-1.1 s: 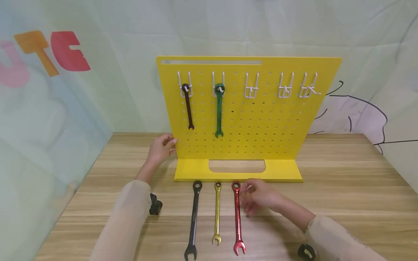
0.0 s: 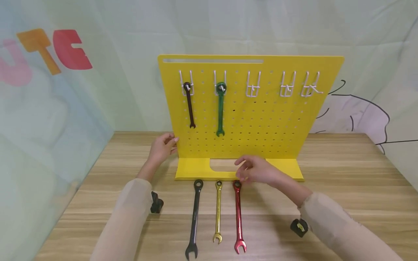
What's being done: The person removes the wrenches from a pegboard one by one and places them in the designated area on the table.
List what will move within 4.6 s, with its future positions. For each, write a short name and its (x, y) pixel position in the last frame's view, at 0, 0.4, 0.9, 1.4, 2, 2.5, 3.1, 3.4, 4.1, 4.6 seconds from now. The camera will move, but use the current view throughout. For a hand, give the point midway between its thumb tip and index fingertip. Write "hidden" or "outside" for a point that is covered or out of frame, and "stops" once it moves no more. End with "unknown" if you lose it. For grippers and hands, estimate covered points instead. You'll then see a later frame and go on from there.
green metallic wrench: (221, 109) (221, 109) (221, 109) (221, 109) (221, 109) (221, 109) (221, 112) (221, 113) (223, 116) (224, 119)
right hand: (228, 170) (227, 157) (223, 144) (220, 130) (217, 120) (215, 116) (213, 116) (213, 117) (215, 112) (216, 115)

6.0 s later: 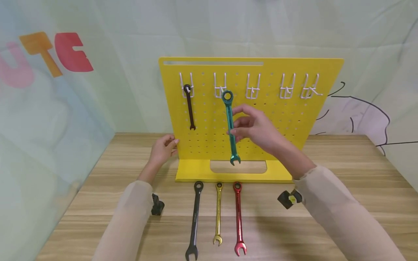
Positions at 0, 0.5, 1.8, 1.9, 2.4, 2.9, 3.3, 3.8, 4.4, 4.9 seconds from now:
green metallic wrench: (231, 127) (236, 136) (254, 182) (255, 187) (260, 204) (260, 213) stops
right hand: (222, 123) (227, 132) (246, 174) (247, 177) (248, 194) (248, 202) (249, 205) (251, 205) (252, 198) (252, 194)

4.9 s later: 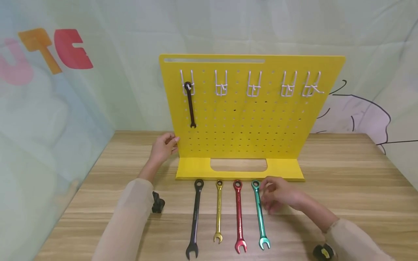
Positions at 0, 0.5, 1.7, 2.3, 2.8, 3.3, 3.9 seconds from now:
right hand: (252, 193) (250, 181) (229, 153) (217, 141) (206, 135) (199, 128) (192, 119)

